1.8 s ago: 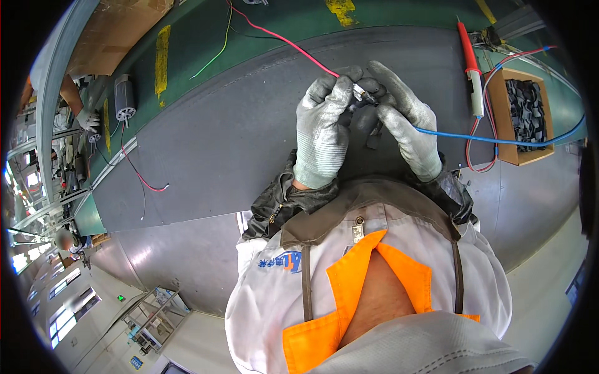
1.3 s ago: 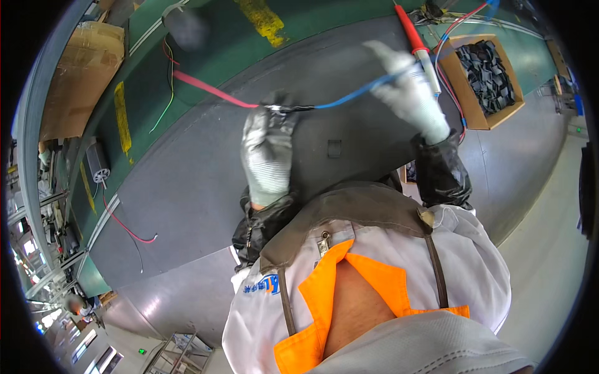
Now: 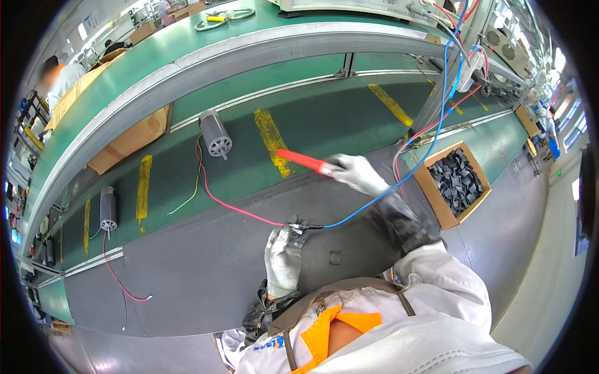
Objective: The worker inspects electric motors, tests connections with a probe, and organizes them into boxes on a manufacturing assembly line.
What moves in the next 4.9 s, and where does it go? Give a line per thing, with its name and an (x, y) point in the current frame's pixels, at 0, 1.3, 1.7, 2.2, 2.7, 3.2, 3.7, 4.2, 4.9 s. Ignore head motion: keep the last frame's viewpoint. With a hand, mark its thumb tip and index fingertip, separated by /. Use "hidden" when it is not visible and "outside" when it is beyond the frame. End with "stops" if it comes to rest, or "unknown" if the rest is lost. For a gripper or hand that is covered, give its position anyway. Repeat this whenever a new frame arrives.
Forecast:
red and white test probe: (318, 165) (407, 183) (407, 183) (407, 183) (407, 183) (407, 183) (407, 183) (407, 183) hidden
blue test lead with clip: (374, 201) (411, 163) (411, 163) (411, 163) (411, 163) (411, 163) (411, 163) (411, 163) hidden
red and black motor lead wires: (225, 204) (161, 213) (161, 213) (161, 213) (161, 213) (161, 213) (161, 213) (161, 213) hidden
left hand: (283, 230)/(290, 221) (225, 239)/(212, 227) (272, 214)/(268, 206) (267, 196)/(266, 188) (312, 200)/(316, 192) (304, 197)/(308, 190) (300, 190)/(303, 180) (398, 270)/(412, 260) (369, 281)/(368, 282)
right hand: (326, 171)/(328, 162) (361, 223)/(354, 210) (358, 238)/(347, 227) (383, 196)/(379, 185) (384, 200)/(385, 190) (382, 195)/(386, 188) (383, 219)/(390, 204) (420, 286)/(425, 278) (419, 307)/(419, 305)

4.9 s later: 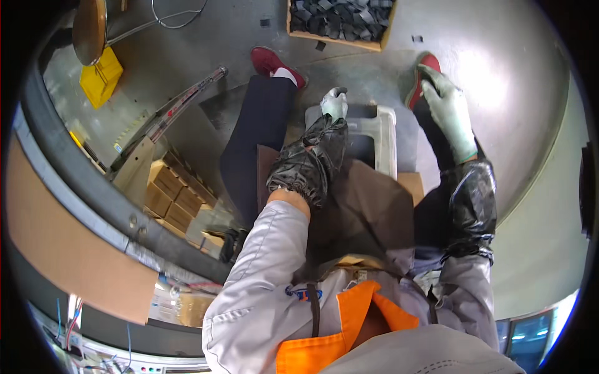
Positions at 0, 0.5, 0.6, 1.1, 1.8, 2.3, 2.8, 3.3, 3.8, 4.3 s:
small dark curved piece: (265, 22) (265, 22) (265, 22) (265, 22) (267, 33) (283, 30) hidden hidden hidden hidden
small dark curved piece: (417, 39) (417, 39) (417, 39) (417, 39) (417, 39) (417, 39) (414, 40) (379, 2) hidden hidden
left hand: (342, 94)/(344, 90) (243, 64)/(236, 66) (230, 98)/(227, 99) (273, 106)/(270, 106) (273, 31)/(267, 29) (290, 27)/(286, 23) (325, 59)/(321, 58) (333, 41)/(338, 29) outside outside
right hand: (427, 81)/(424, 68) outside unknown

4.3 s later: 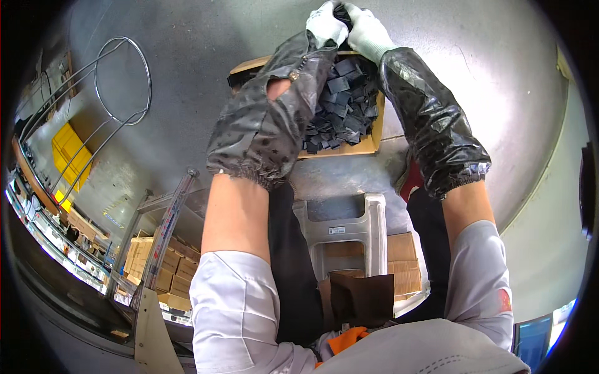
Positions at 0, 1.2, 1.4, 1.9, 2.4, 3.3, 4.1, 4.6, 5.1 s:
cardboard box of dark curved pieces: (335, 105) (335, 105) (335, 105) (311, 101) (339, 96) (322, 217) (291, 302) (299, 327) (320, 362)
left hand: (334, 22)/(334, 5) (225, 124)/(211, 108) (228, 126)/(215, 112) (260, 132)/(249, 116) (285, 132)/(278, 115) (240, 280)/(212, 257) (253, 269)/(245, 270) (274, 272)/(272, 273) (298, 286)/(298, 289)
right hand: (350, 26)/(347, 8) (360, 7)/outside (362, 6)/outside (384, 88)/(385, 67) (407, 96)/(406, 77) (431, 213)/(426, 202) (404, 266)/(394, 263) (458, 232)/(446, 220) (400, 319)/(416, 320)

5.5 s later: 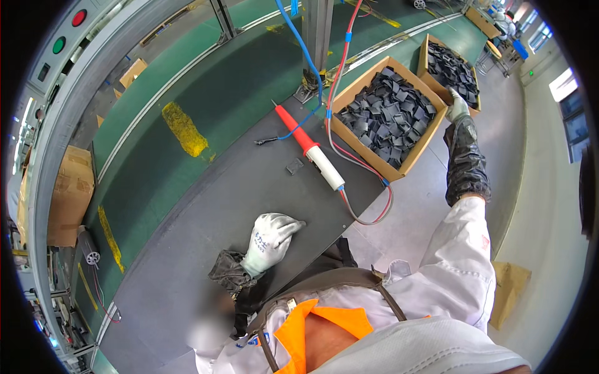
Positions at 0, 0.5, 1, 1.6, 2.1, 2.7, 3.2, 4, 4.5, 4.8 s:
cardboard box of dark curved pieces: (450, 72) (437, 66) (432, 52) (415, 27) stops
left hand: (289, 235)/(300, 225) (304, 213)/(315, 201) (316, 184)/(327, 174) (348, 136)/(358, 126) (246, 109)/(246, 102) (243, 106)/(243, 100) stops
right hand: (445, 96)/(444, 90) (464, 85)/(463, 90) (444, 73)/(447, 78) (449, 55)/(452, 51) (269, 96)/(264, 90) (256, 109)/(250, 99) stops

